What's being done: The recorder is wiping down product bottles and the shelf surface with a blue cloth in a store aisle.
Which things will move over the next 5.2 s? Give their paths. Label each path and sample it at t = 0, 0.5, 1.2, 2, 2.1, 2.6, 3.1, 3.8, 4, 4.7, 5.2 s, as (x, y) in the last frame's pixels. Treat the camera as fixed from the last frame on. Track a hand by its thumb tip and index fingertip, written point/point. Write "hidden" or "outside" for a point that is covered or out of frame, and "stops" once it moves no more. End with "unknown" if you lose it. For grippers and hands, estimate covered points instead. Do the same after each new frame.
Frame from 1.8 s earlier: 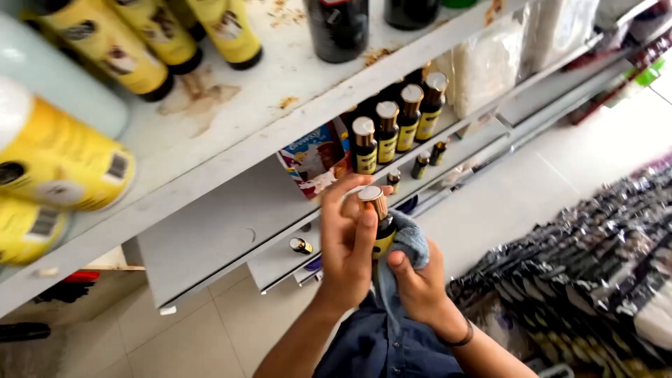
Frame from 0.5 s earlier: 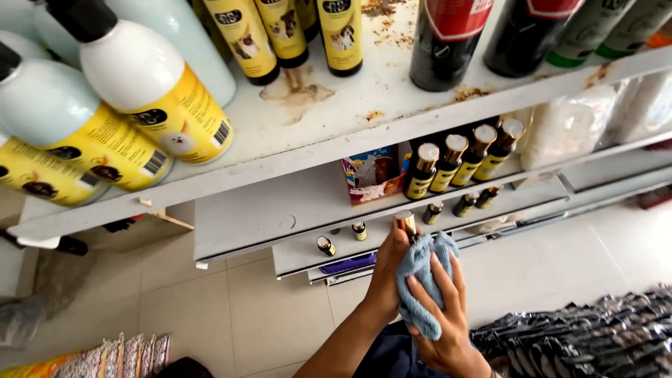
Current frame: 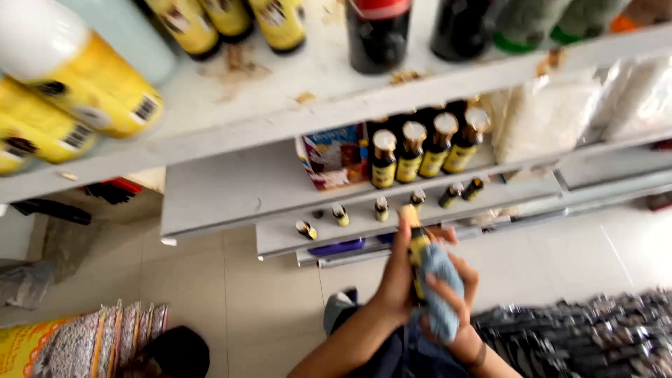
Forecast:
blue cleaning cloth: (443, 289) (475, 258) (460, 267) (474, 263) (470, 252) (430, 253) (437, 267) (389, 282) (387, 292) (418, 285) (465, 281)
dark bottle with gold cap and yellow label: (419, 252) (450, 251) (440, 251) (435, 253) (406, 230) (366, 206) (363, 212) stops
dark bottle with gold cap and yellow label: hidden hidden hidden hidden hidden hidden hidden hidden hidden (394, 311) (420, 265)
left hand: (400, 219)/(446, 240) (439, 249)/(451, 229) (435, 222)/(453, 236) (453, 263)/(443, 250) (427, 236)/(415, 224) (374, 205)/(365, 208) (377, 205)/(362, 200) outside outside (388, 278)/(381, 254) (390, 240)/(419, 248)
right hand: (426, 318)/(432, 280) (460, 281)/(479, 233) (441, 290)/(459, 248) (454, 242)/(466, 267) (454, 233)/(468, 254) (408, 245)/(426, 258) (413, 258)/(434, 275) (366, 304)/(351, 262) (354, 321)/(342, 270) (442, 264)/(393, 258) (483, 295)/(459, 276)

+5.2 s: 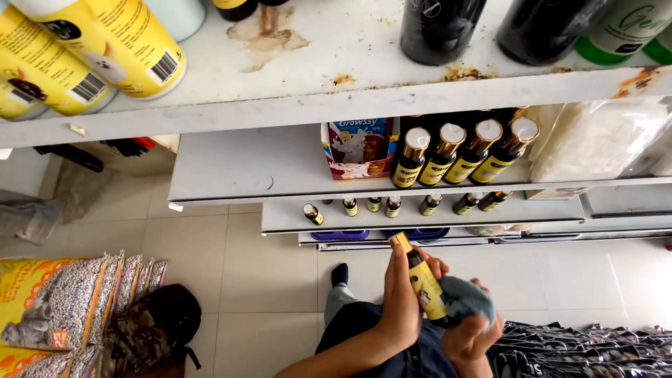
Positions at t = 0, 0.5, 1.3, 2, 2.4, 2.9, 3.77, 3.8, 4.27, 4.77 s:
blue cleaning cloth: (466, 301) (446, 287) (485, 264) (473, 278) (463, 281) (459, 298) (462, 300) (461, 300) (445, 289) (382, 262)
dark bottle with gold cap and yellow label: (422, 279) (425, 270) (448, 319) (413, 307) (411, 308) (427, 277) hidden hidden hidden (405, 199)
left hand: (396, 248)/(425, 262) (411, 236)/(437, 259) (459, 260)/(480, 318) (425, 251)/(478, 270) (437, 255)/(456, 263) (464, 264)/(461, 275) (446, 186)/(442, 170) (447, 187)/(443, 170) (422, 258)/(405, 244) outside
right hand: (483, 322)/(461, 294) (455, 308)/(449, 272) (499, 264)/(494, 278) (442, 326)/(448, 282) (449, 297)/(457, 260) (450, 301)/(459, 292) (453, 286)/(459, 305) (452, 286)/(458, 305) (441, 276)/(435, 291) (382, 253)/(387, 266)

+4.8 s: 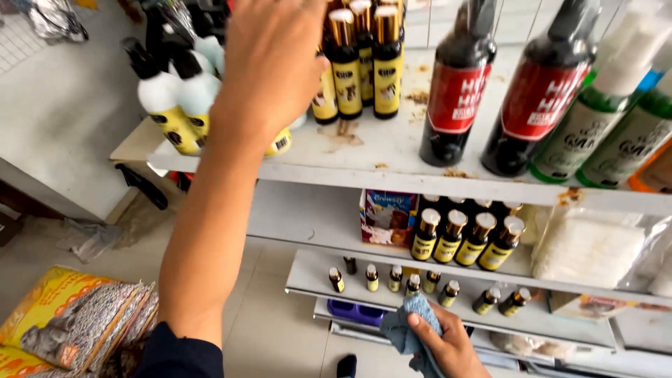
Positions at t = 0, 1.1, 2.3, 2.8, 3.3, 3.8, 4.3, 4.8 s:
blue cleaning cloth: (410, 325) (480, 307) (494, 335) (516, 327) (517, 336) (501, 341) outside (572, 369)
dark bottle with gold cap and yellow label: hidden (443, 316) (478, 349) (491, 358) (500, 332) (493, 329) (523, 371) (566, 339)
left hand: (339, 63)/(325, 15) (432, 305)/(444, 271) (467, 329)/(480, 340) (481, 336)/(497, 334) (483, 306)/(505, 306) (473, 304)/(496, 318) outside/(525, 366) (542, 369)/(540, 337)
right hand: (411, 316)/(413, 331) (521, 318)/(486, 268) (482, 354)/(493, 324) (500, 348)/(523, 310) (499, 363)/(515, 323) (488, 368)/(494, 333) (534, 375)/(537, 375) (561, 341)/(576, 343)

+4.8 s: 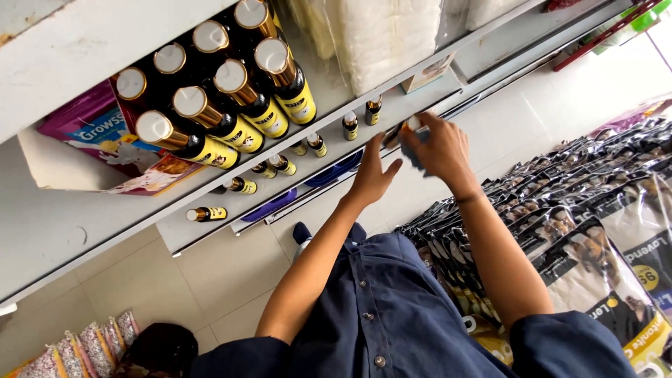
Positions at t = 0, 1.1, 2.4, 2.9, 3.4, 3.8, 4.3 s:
blue cleaning cloth: (416, 152) (146, 359) hidden (325, 353) (350, 239) (379, 203) (295, 228)
dark bottle with gold cap and yellow label: (402, 131) hidden hidden (374, 116) stops
dark bottle with gold cap and yellow label: hidden hidden hidden (272, 309) (324, 230) (301, 230) (288, 269)
dark bottle with gold cap and yellow label: hidden hidden hidden outside (313, 255) (278, 261) (260, 274)
left hand: (398, 166)/(387, 139) outside unknown
right hand: (400, 135)/(413, 126) (96, 334)/(133, 304) unknown

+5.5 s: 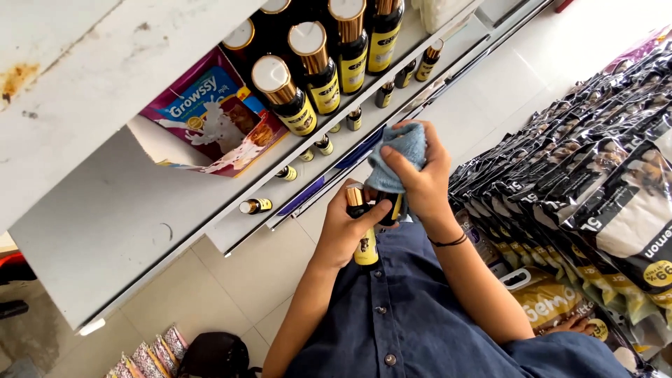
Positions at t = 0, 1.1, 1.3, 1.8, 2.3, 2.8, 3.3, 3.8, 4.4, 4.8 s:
blue cleaning cloth: (397, 158) (393, 184) (388, 193) (384, 196) (385, 191) (382, 241) (402, 215) (400, 145) (401, 119) (394, 125)
dark bottle with gold cap and yellow label: (392, 194) (395, 171) (392, 172) (388, 171) (359, 178) (361, 190) (372, 154) (380, 127) (377, 121) (374, 116)
dark bottle with gold cap and yellow label: (361, 226) (358, 228) (354, 235) (351, 236) (349, 232) (350, 246) (360, 230) (350, 177) (375, 180) (400, 173)
left hand: (391, 201)/(374, 200) (380, 208)/(367, 200) (371, 201)/(369, 196) (364, 197)/(362, 200) (366, 205)/(365, 190) (357, 204)/(361, 219) (384, 240)/(370, 220) (376, 171)/(357, 170) (357, 162)/(365, 151) (375, 148)/(382, 135)
right hand: (375, 152)/(390, 126) (377, 168)/(387, 169) (366, 179)/(382, 167) (361, 184)/(370, 164) (377, 172)/(372, 178) (368, 248)/(378, 204) (378, 202)/(384, 189) (381, 135)/(392, 118) (377, 112)/(391, 95) (406, 119)/(395, 93)

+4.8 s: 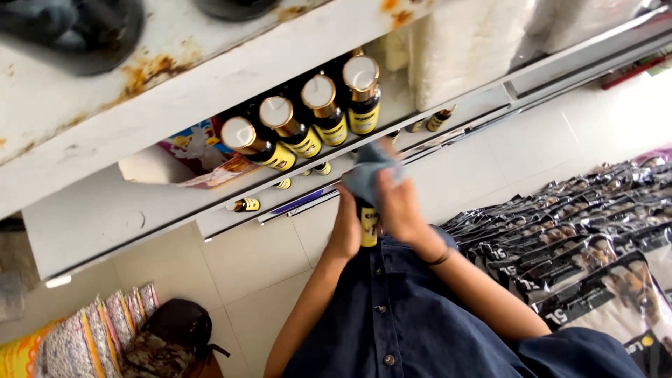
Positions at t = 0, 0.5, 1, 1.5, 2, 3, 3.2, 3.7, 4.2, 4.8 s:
blue cleaning cloth: (372, 173) (357, 201) (309, 247) (318, 237) (361, 219) (360, 218) (365, 219) (355, 190) (290, 219) (289, 243)
dark bottle with gold cap and yellow label: (366, 215) (332, 249) (287, 268) (301, 256) (315, 239) (339, 206) (341, 207) (335, 215) (301, 223) (275, 232)
left hand: (350, 186)/(363, 173) (297, 209)/(341, 210) (266, 221)/(303, 226) (297, 226)/(326, 234) (292, 212)/(329, 233) (330, 205)/(339, 207) (326, 203)/(343, 209) (314, 196)/(348, 211) (281, 194)/(309, 196) (255, 223)/(280, 209)
right hand: (382, 174)/(384, 142) (354, 179)/(350, 196) (287, 243)/(291, 232) (306, 219)/(308, 221) (368, 186)/(342, 197) (340, 204)/(345, 197) (334, 203)/(337, 192) (377, 182)/(350, 155) (283, 228)/(281, 193) (282, 242)/(288, 243)

